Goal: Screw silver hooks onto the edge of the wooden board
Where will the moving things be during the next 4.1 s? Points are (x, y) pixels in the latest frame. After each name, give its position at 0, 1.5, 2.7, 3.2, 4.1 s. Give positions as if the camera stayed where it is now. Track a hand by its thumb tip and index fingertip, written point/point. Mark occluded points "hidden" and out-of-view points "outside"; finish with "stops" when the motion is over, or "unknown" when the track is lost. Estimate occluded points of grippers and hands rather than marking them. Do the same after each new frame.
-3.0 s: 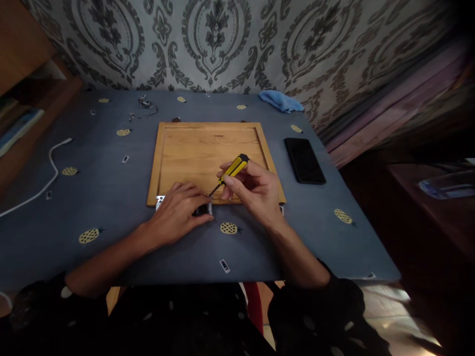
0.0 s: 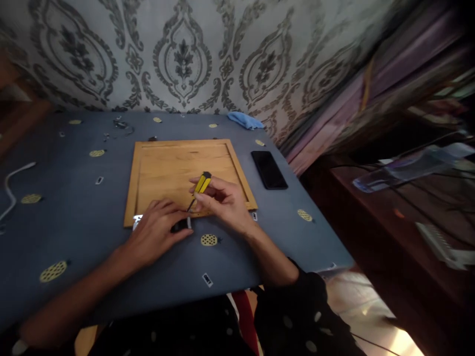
right hand: (190, 198)/(190, 190) (190, 194)/(199, 193) (192, 188)/(205, 189) (194, 184)/(208, 188) (193, 192)/(197, 185)

